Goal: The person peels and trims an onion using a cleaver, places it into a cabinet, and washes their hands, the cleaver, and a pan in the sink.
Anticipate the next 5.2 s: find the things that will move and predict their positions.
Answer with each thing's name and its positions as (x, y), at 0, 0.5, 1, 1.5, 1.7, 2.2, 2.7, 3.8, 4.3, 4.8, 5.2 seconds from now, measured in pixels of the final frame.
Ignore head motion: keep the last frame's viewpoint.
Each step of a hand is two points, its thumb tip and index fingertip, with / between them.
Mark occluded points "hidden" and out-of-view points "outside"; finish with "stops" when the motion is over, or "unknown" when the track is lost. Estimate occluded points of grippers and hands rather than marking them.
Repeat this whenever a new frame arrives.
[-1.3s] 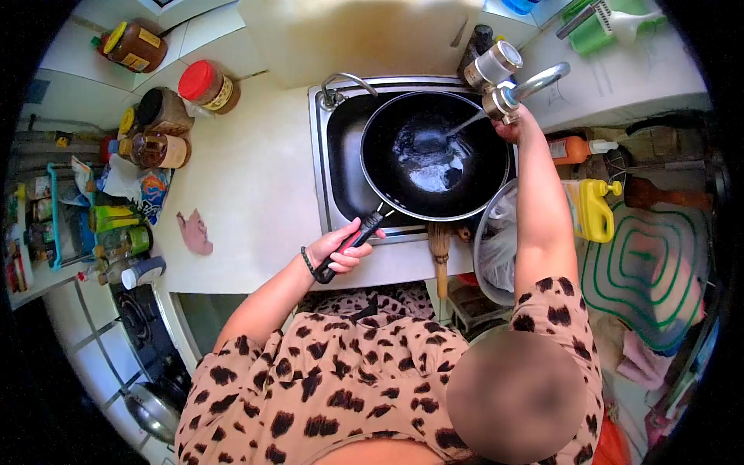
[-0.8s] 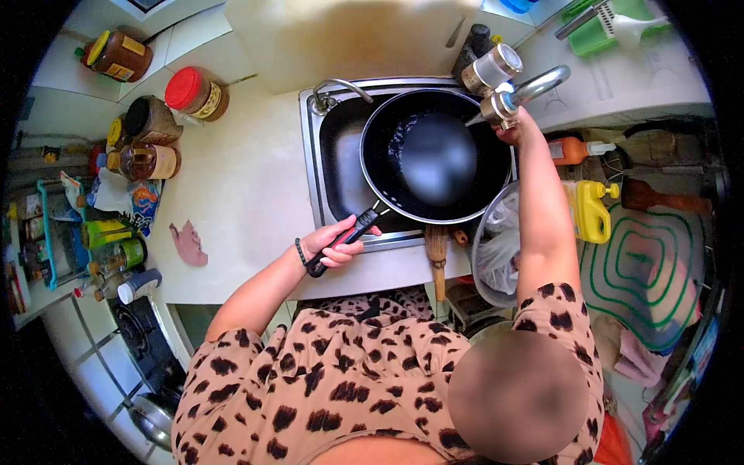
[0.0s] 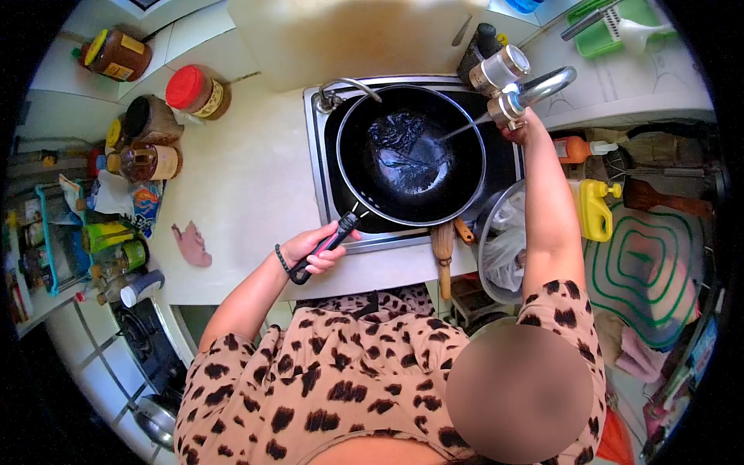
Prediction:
black wok with long handle: (410, 156) (403, 158) (358, 185) (402, 204) (395, 194) (354, 170) (320, 219) (448, 181) hidden hidden hidden
left hand: (334, 220)/(358, 237) (330, 228)/(354, 244) (288, 289)/(306, 287) (318, 262)/(341, 271) (326, 250)/(343, 260) (316, 259)/(320, 258) (290, 297)/(282, 292) (359, 261)/(361, 233) (365, 257)/(366, 227) (364, 260)/(358, 237) (374, 273)/(359, 243)
right hand: (503, 93)/(500, 101) (495, 105)/(493, 115) (500, 110)/(497, 121) (521, 182)/(512, 181) (513, 201)/(503, 198) (462, 217)/(454, 212) (418, 214)/(407, 209) (358, 238)/(341, 230) (368, 235)/(352, 232) (357, 258)/(344, 251) (357, 283)/(342, 267)

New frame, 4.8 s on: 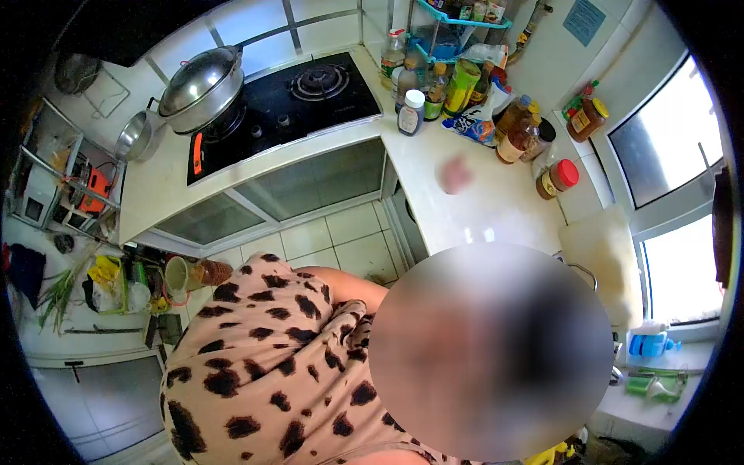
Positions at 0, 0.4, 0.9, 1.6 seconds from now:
left hand: (457, 322)/(488, 307) (463, 333)/(492, 308) (452, 328)/(469, 303) (236, 265)/(237, 265)
right hand: (476, 312)/(468, 301) (483, 315)/(477, 299) (462, 303)/(454, 293) (512, 285)/(502, 281)

